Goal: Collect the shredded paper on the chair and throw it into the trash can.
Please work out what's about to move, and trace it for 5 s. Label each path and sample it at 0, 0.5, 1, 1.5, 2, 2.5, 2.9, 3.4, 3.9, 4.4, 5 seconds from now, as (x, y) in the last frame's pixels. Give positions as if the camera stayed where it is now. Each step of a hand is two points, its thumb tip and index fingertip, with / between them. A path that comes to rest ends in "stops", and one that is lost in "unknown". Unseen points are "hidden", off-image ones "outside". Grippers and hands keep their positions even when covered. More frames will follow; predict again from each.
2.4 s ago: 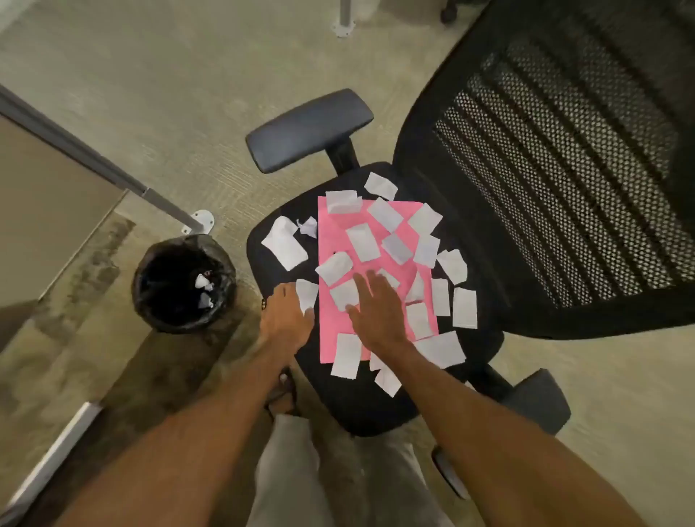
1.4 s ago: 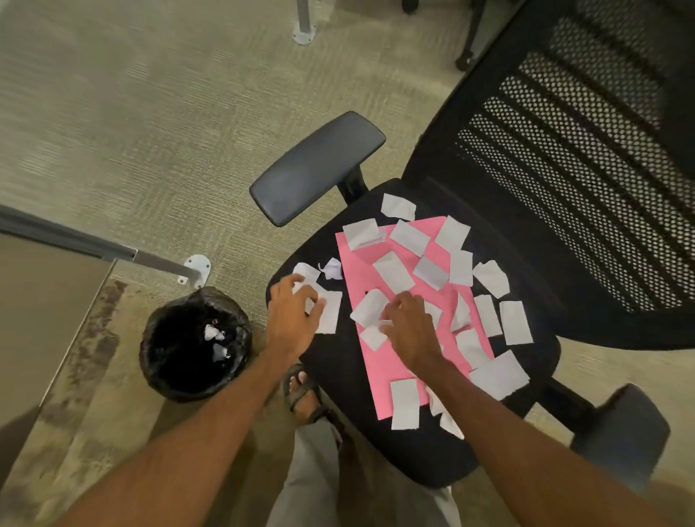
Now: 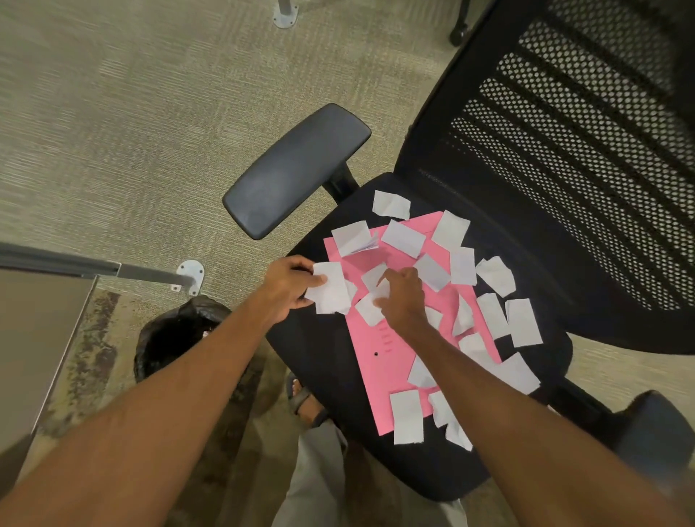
bunch of white paper scraps: (330, 288) (324, 307) (337, 274) (356, 260) (355, 251) (363, 250) (351, 257) (311, 270) (192, 331) (183, 354) (212, 346)
bunch of white paper scraps: (372, 304) (373, 302) (364, 272) (370, 266) (415, 274) (408, 280) (398, 284) (365, 277) (231, 316) (207, 337) (216, 351)
left hand: (325, 279)/(318, 271) (326, 298)/(323, 286) (339, 264)/(335, 252) (348, 261)/(358, 247) (349, 261)/(355, 247) (362, 264)/(365, 249) (350, 273)/(349, 257) (301, 301)/(298, 283) (163, 373)/(154, 357) (153, 378)/(150, 373) (178, 370)/(165, 367)
right hand: (375, 297)/(386, 276) (377, 295)/(388, 281) (370, 266)/(364, 249) (373, 267)/(371, 244) (431, 273)/(434, 255) (427, 295)/(423, 278) (418, 293)/(415, 272) (375, 284)/(359, 271) (211, 333)/(194, 322) (178, 349)/(169, 337) (190, 359)/(184, 337)

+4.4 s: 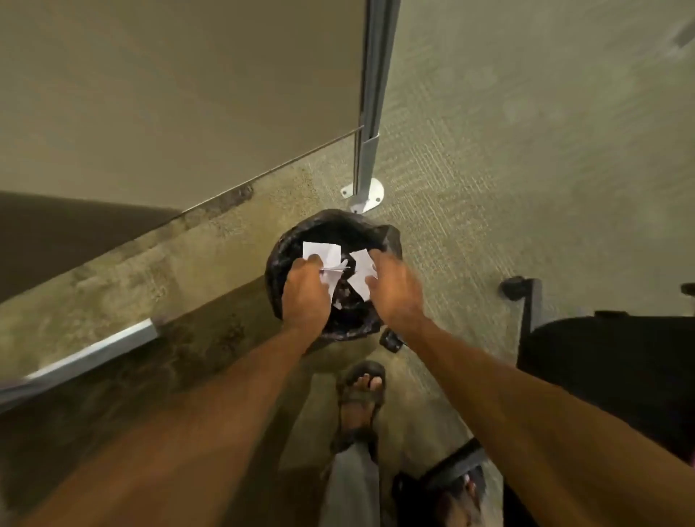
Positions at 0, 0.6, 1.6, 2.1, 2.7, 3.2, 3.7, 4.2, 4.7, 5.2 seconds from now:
bunch of white paper scraps: (325, 265) (339, 275) stops
bunch of white paper scraps: (362, 273) (340, 286) stops
left hand: (322, 276)/(320, 267) (327, 282)/(315, 266) (479, 337)/(447, 260) outside outside outside outside outside outside outside
right hand: (370, 272)/(369, 252) (346, 283)/(358, 257) (485, 338)/(512, 276) outside outside outside outside outside outside outside

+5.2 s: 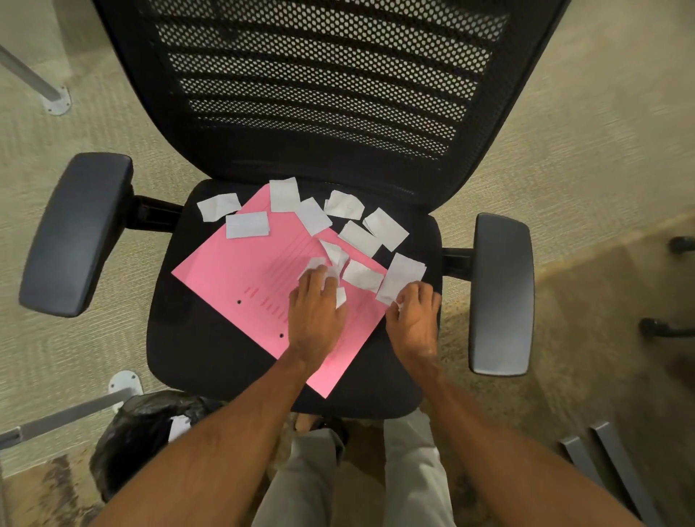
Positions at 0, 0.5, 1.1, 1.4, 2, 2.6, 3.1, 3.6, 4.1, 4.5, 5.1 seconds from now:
bunch of white paper scraps: (330, 285) (326, 284) (318, 277) (319, 279) (328, 267) (326, 261) (317, 261) (299, 265) (259, 287) (196, 355) (92, 495)
bunch of white paper scraps: (393, 293) (396, 279) (388, 282) (390, 283) (357, 283) (356, 277) (354, 269) (356, 257) (326, 253) (258, 306) (113, 449)
left hand: (341, 305)/(330, 282) (341, 293)/(326, 272) (329, 282)/(313, 264) (322, 284)/(317, 267) (329, 281)/(331, 247) (333, 282)/(332, 249) (328, 283)/(325, 252) (311, 291)/(304, 254) (278, 319)/(259, 281) (225, 393)/(197, 357) (131, 517)/(92, 498)
right hand: (393, 304)/(401, 294) (372, 284)/(399, 263) (380, 295)/(388, 263) (391, 291)/(400, 265) (366, 288)/(357, 268) (369, 285)/(366, 257) (368, 283)/(361, 254) (375, 266)/(371, 240) (341, 264)/(332, 238) (272, 316)/(254, 293) (121, 455)/(105, 449)

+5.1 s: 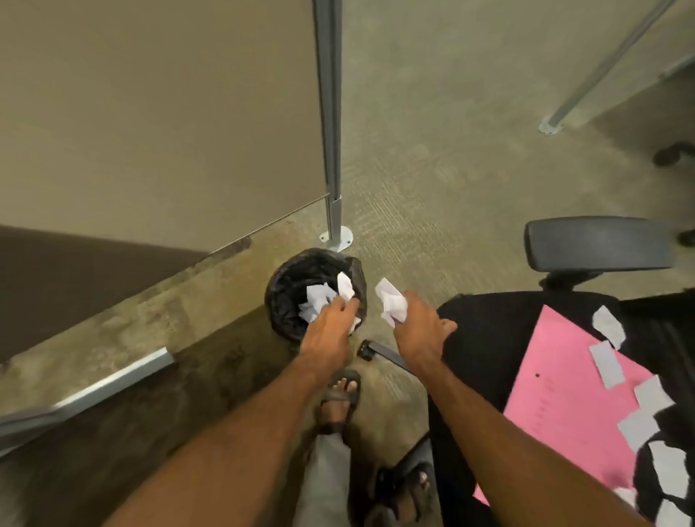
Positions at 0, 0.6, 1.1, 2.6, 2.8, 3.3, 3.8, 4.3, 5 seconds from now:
bunch of white paper scraps: (346, 291) (305, 279) (301, 280) (314, 301) stops
bunch of white paper scraps: (391, 302) (325, 280) (319, 289) (331, 309) stops
bunch of white paper scraps: (607, 364) (607, 364) (607, 364) (607, 364) (607, 364) (607, 364) (606, 369) (593, 343) (649, 414)
bunch of white paper scraps: (620, 507) (620, 507) (620, 507) (620, 507) (620, 507) (614, 494) (642, 509) (650, 504) (667, 460)
left hand: (346, 333)/(356, 299) (301, 290)/(304, 274) (316, 294)/(306, 274) (494, 353)/(481, 311) (560, 392)/(557, 347) (587, 373)/(635, 372) (609, 374)/(613, 370) (598, 356)/(600, 329) (667, 413)/(668, 398)
right hand: (397, 315)/(399, 301) (326, 283)/(328, 278) (308, 289)/(326, 278) (529, 370)/(553, 348) (610, 430)/(634, 419) (611, 519)/(646, 499) (646, 508)/(649, 515) (643, 507)/(656, 512) (675, 480)/(684, 478)

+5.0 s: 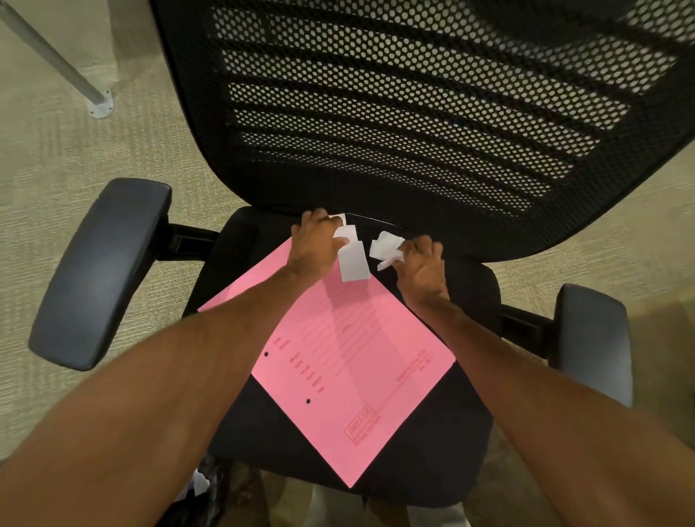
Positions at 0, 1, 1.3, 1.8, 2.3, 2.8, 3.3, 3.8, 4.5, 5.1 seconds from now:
bunch of white paper scraps: (347, 244) (334, 273) (323, 293) (326, 307) (318, 299) (202, 384) (140, 513) (165, 487) (179, 484) (179, 484)
bunch of white paper scraps: (388, 251) (371, 269) (356, 273) (350, 278) (347, 283) (218, 363) (134, 484) (164, 469) (184, 470) (184, 470)
left hand: (345, 236)/(337, 221) (342, 261)/(332, 252) (327, 281)/(315, 275) (318, 299)/(302, 293) (312, 296)/(301, 302) (166, 440)/(173, 421) outside outside outside (106, 526)/outside
right hand: (400, 259)/(404, 246) (379, 271)/(386, 258) (365, 281)/(365, 261) (369, 284)/(352, 254) (365, 281)/(353, 260) (203, 390)/(199, 387) outside (125, 521)/(127, 499) outside/(111, 509) (90, 513)/(77, 460)

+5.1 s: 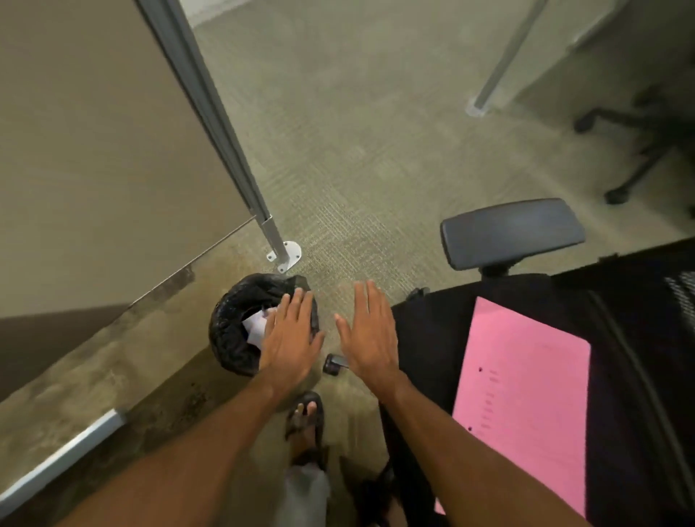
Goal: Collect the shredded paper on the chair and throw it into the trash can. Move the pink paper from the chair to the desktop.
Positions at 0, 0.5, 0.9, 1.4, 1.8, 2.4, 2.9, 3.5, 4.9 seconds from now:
pink paper folder: (521, 413) (521, 413) (521, 413) (521, 413) (518, 424) (544, 438) (602, 453) (608, 472) hidden
left hand: (323, 325)/(306, 288) (451, 367)/(442, 319) (525, 403)/(527, 361) (509, 408)/(507, 374) (496, 409)/(498, 371) (521, 420)/(517, 381) (598, 438)/(553, 360) (496, 438)/(518, 373) unknown
right hand: (339, 314)/(360, 283) (480, 353)/(513, 323) (568, 413)/(608, 390) (551, 438)/(584, 410) (550, 446)/(594, 412) (583, 457)/(624, 415) (667, 474)/outside outside unknown

